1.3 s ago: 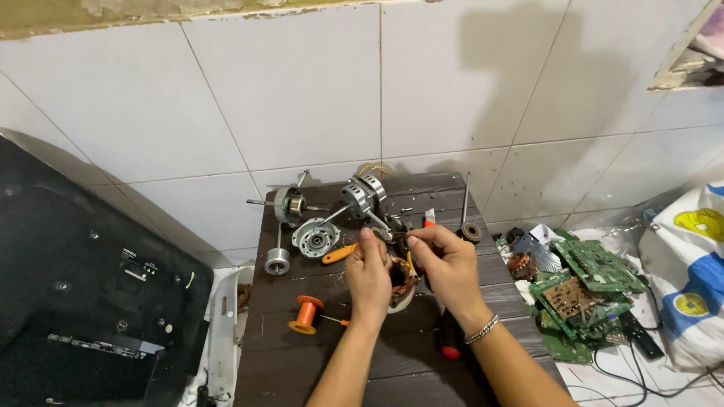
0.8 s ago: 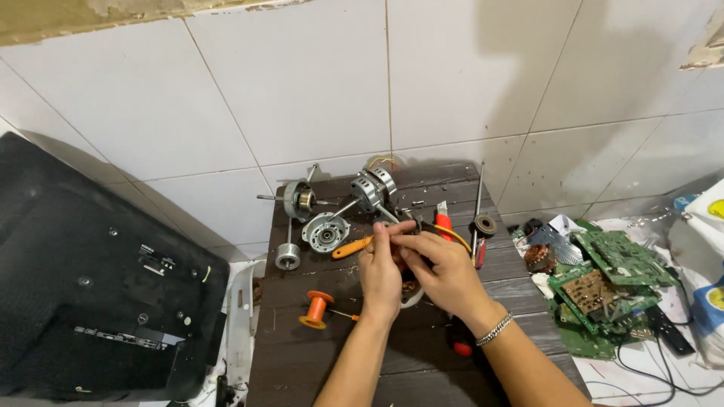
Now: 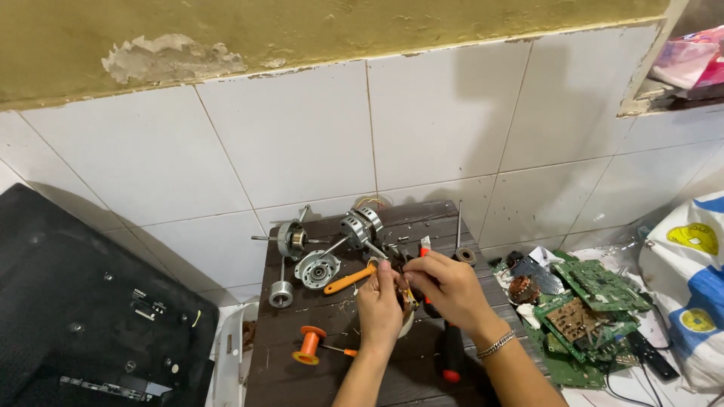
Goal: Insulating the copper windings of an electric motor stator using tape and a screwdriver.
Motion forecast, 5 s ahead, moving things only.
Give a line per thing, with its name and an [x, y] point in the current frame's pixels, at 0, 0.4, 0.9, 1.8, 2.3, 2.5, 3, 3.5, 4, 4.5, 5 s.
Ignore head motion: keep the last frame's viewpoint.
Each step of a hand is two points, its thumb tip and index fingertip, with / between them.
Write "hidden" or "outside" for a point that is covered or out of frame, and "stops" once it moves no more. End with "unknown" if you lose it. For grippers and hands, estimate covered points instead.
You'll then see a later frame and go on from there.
motor stator with copper windings: [405, 308] [399, 306] [390, 313] [383, 319] [384, 324] [385, 325] [385, 320] [384, 322] [389, 323] stops
left hand: [382, 265]/[401, 290] [364, 265]/[383, 293] [359, 260]/[371, 274] [328, 272]/[347, 297] [363, 274]/[365, 300] [364, 273]/[367, 300] [359, 273]/[364, 299] [356, 273]/[362, 299] [390, 288]/[380, 295] [393, 296]/[386, 308] [372, 280]/[374, 298]
right hand: [411, 278]/[408, 273] [410, 272]/[406, 270] [385, 289]/[382, 280] [401, 291]/[394, 294] [394, 304]/[392, 301] [388, 305]/[383, 307] [399, 297]/[399, 296] [394, 299]/[390, 295] [400, 282]/[393, 281] [403, 278]/[399, 279] [400, 290]/[400, 285]

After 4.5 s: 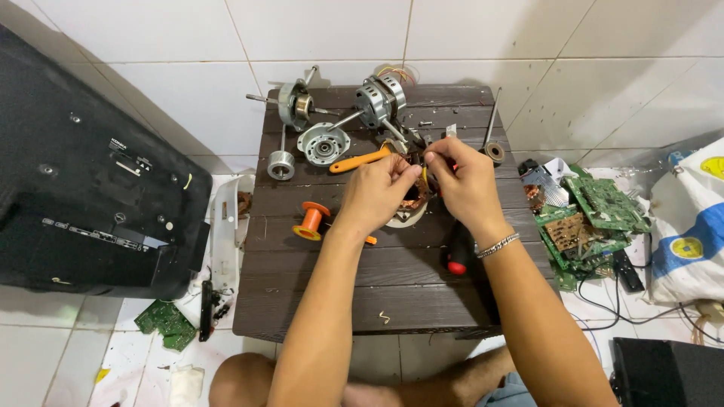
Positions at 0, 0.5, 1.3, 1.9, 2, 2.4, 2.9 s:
motor stator with copper windings: [409, 202] [407, 198] [404, 201] [401, 203] [400, 202] [397, 200] [392, 196]
left hand: [415, 172]/[404, 185] [395, 149]/[393, 171] [387, 146]/[387, 166] [388, 145]/[383, 169] [387, 146]/[381, 171] [382, 146]/[382, 171] [378, 146]/[375, 167]
right hand: [429, 154]/[425, 155] [422, 169]/[422, 163] [407, 187]/[409, 180] [400, 195]/[400, 198] [401, 192]/[401, 199] [402, 204]/[401, 184] [389, 212]/[388, 204]

